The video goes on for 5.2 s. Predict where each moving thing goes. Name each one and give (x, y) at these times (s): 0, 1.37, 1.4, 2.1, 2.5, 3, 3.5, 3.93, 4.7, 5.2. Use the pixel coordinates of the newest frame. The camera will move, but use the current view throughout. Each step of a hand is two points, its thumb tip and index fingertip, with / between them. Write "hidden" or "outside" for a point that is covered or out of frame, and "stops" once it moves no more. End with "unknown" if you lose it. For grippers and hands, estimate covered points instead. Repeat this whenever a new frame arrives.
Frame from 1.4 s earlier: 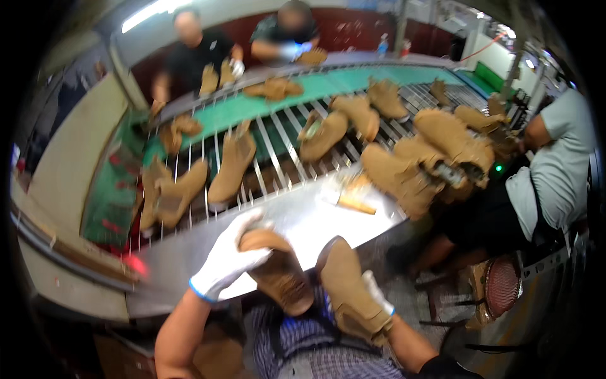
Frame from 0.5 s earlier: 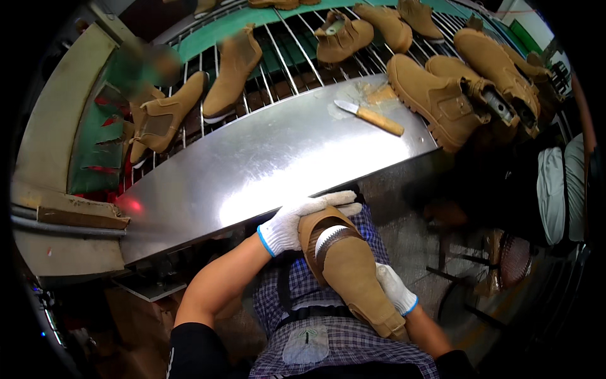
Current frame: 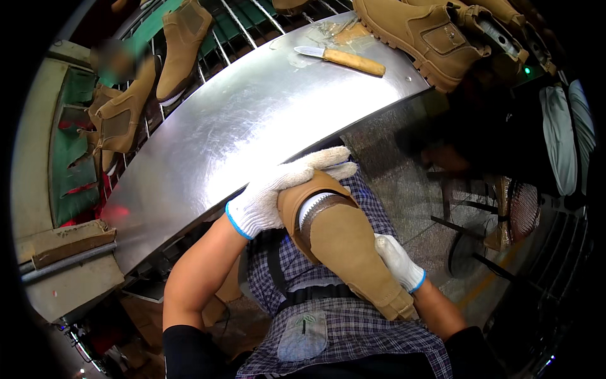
tan suede boot upper: (355, 254) (353, 254) (354, 254) (257, 239) (263, 233) (246, 233) (237, 232) (239, 234) (241, 242) (251, 250)
brown rubber sole: (301, 207) (310, 218) (310, 217) (266, 188) (271, 190) (236, 176) (220, 167) (217, 167) (219, 176) (220, 181)
wooden-handled knife: (341, 60) (341, 60) (341, 60) (341, 60) (347, 47) (281, 215) (234, 181) (223, 181) (248, 151) (222, 144)
left hand: (309, 166)/(346, 156) (327, 174)/(352, 169) (325, 175)/(350, 169) (194, 151)/(226, 143) (209, 157)/(236, 153) (210, 203)/(230, 156) (203, 198)/(225, 154) (211, 197)/(231, 156) (204, 210)/(230, 163) (230, 220)/(233, 165)
right hand: (373, 238)/(351, 244) (371, 233)/(350, 242) (369, 234)/(349, 243) (286, 238)/(292, 228) (368, 67)/(367, 50) (285, 232)/(296, 232) (249, 193)/(255, 214) (221, 198)/(257, 192) (237, 186)/(259, 153) (211, 195)/(233, 141)

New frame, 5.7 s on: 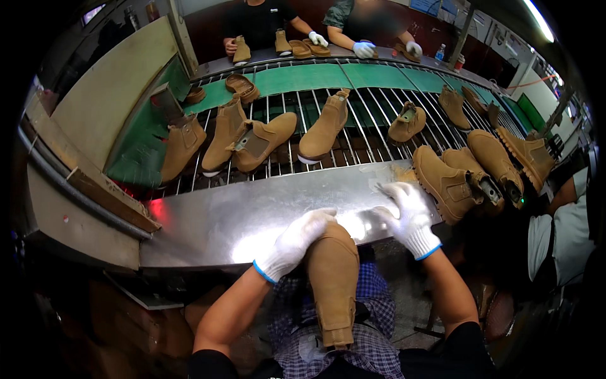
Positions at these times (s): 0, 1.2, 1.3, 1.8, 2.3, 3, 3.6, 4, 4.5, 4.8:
tan suede boot upper: (333, 284) (279, 224) (291, 214) (333, 197) (377, 195) (357, 258) (346, 274) (344, 278) (358, 284) (362, 285)
brown rubber sole: (341, 237) (343, 176) (336, 171) (356, 179) (391, 187) (381, 239) (378, 285) (374, 267) (384, 279) (386, 274)
left hand: (320, 218)/(333, 219) (284, 246)/(247, 209) (293, 242)/(255, 206) (329, 231)/(297, 199) (354, 226)/(347, 188) (355, 299)/(354, 247) (323, 324)/(344, 296) (330, 323)/(347, 308) (354, 330)/(365, 319) (363, 325)/(370, 310)
right hand: (372, 216)/(382, 195) (373, 172)/(338, 158) (368, 174)/(330, 148) (372, 194)/(349, 155) (396, 202)/(394, 186) (396, 282)/(399, 264) (388, 300)/(364, 274) (372, 300)/(359, 294) (387, 279)/(383, 256) (399, 311)/(402, 279)

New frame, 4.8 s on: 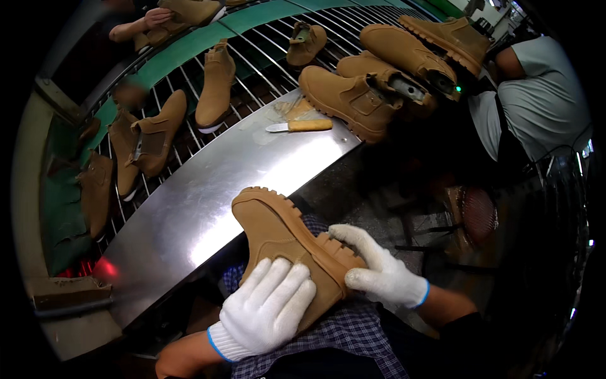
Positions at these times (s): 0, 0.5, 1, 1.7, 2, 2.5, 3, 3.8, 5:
tan suede boot upper: (287, 258) (290, 254) (289, 258) (282, 271) (282, 272) (287, 266) (286, 269) (286, 272) (285, 279)
brown rubber sole: (308, 234) (313, 233) (311, 236) (304, 251) (302, 249) (314, 253) (313, 259) stops
left hand: (306, 300)/(301, 286) (325, 296)/(326, 284) (320, 315)/(323, 305) (294, 279)/(258, 255) (294, 279)/(260, 252) (297, 262)/(269, 253) (296, 264)/(264, 255) (293, 270)/(261, 257) (289, 274)/(262, 257)
right hand: (342, 269)/(335, 227) (342, 269)/(350, 245) (325, 279)/(342, 268) (299, 253)/(304, 224) (302, 246)/(306, 228) (282, 229)/(310, 234) (294, 240)/(317, 248) (303, 279)/(336, 269) (314, 300)/(321, 284)

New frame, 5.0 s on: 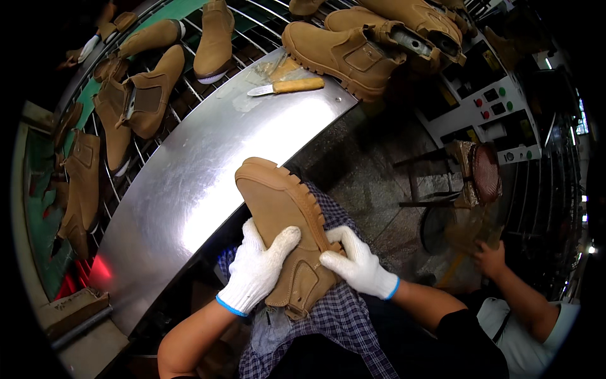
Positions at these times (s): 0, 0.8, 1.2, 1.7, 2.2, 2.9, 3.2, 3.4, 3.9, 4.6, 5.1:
tan suede boot upper: (289, 237) (289, 238) (290, 244) (183, 193) (202, 195) (219, 189) (220, 195) (214, 183) (213, 187) (209, 186) (202, 203)
brown rubber sole: (312, 213) (312, 216) (307, 213) (175, 169) (200, 166) (205, 156) (206, 161) (206, 157) (201, 157) (196, 151) (189, 173)
wooden-handled knife: (288, 87) (288, 87) (288, 87) (281, 85) (228, 206) (194, 201) (198, 263) (187, 246) (218, 193) (222, 158) (275, 116)
left hand: (294, 231)/(262, 218) (293, 235)/(260, 221) (290, 234)/(264, 220) (195, 208)/(155, 189) (183, 219)/(136, 172) (208, 222)/(152, 191) (202, 223)/(154, 199) (200, 222)/(153, 199) (195, 225)/(173, 206) (205, 203)/(180, 175) (189, 251)/(149, 246)
right hand: (321, 257)/(325, 241) (314, 235)/(314, 220) (285, 229)/(295, 182) (296, 95)/(298, 80) (243, 217)/(235, 187) (199, 216)/(215, 200) (213, 276)/(216, 258) (200, 273)/(205, 247) (230, 208)/(248, 181) (228, 186)/(242, 161) (273, 126)/(255, 86)

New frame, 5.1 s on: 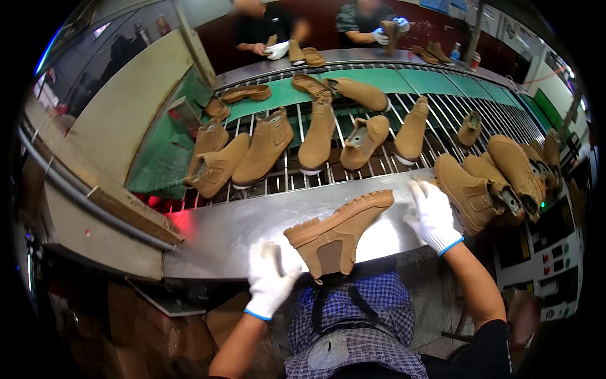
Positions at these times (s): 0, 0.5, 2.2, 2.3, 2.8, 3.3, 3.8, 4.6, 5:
tan suede boot upper: (333, 242) (341, 187) (467, 123) (468, 116) (462, 101) stops
brown rubber sole: (338, 217) (356, 174) (460, 115) (461, 109) (468, 105) stops
wooden-handled knife: (415, 214) (442, 209) stops
tan suede boot upper: (412, 131) (412, 131) (412, 131) (412, 131) (418, 135) (427, 137) (210, 222) (217, 236) (217, 236)
tan suede boot upper: (470, 129) (470, 129) (470, 129) (470, 129) (469, 124) (456, 77) (382, 206) (375, 237) (375, 237)
left hand: (298, 266)/(270, 241) (346, 184)/(313, 155) (377, 178)/(372, 156) (376, 180)/(371, 159) (426, 163)/(409, 171) (413, 146)/(395, 137) (205, 174)/(197, 170) (262, 105)/(256, 92) (284, 102)/(275, 91)
right hand: (406, 219)/(409, 188) (369, 149)/(358, 143) (471, 100)/(487, 114) (471, 103)/(488, 118) (470, 132)/(480, 127) (482, 75)/(480, 78) (398, 242)/(416, 211) (358, 85)/(358, 79) (340, 107)/(337, 97)

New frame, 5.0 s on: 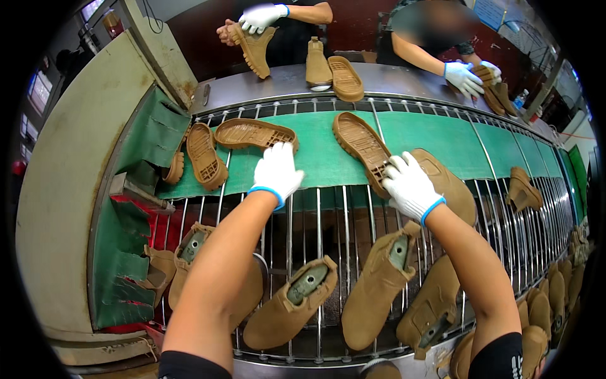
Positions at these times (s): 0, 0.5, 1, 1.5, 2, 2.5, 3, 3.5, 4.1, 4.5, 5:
tan suede boot upper: (381, 371) (381, 371) (381, 371) (381, 371) (413, 355) outside outside outside outside outside outside
brown rubber sole: (256, 135) (254, 138) (257, 283) outside outside stops
brown rubber sole: (365, 152) (386, 177) outside outside outside outside outside outside outside outside outside
left hand: (302, 172)/(288, 146) (280, 143)/(268, 143) outside outside outside/(315, 378) outside/(358, 359) outside outside outside outside outside
right hand: (391, 199)/(390, 181) (416, 176)/(408, 167) outside/(484, 376) outside outside outside outside outside outside outside outside

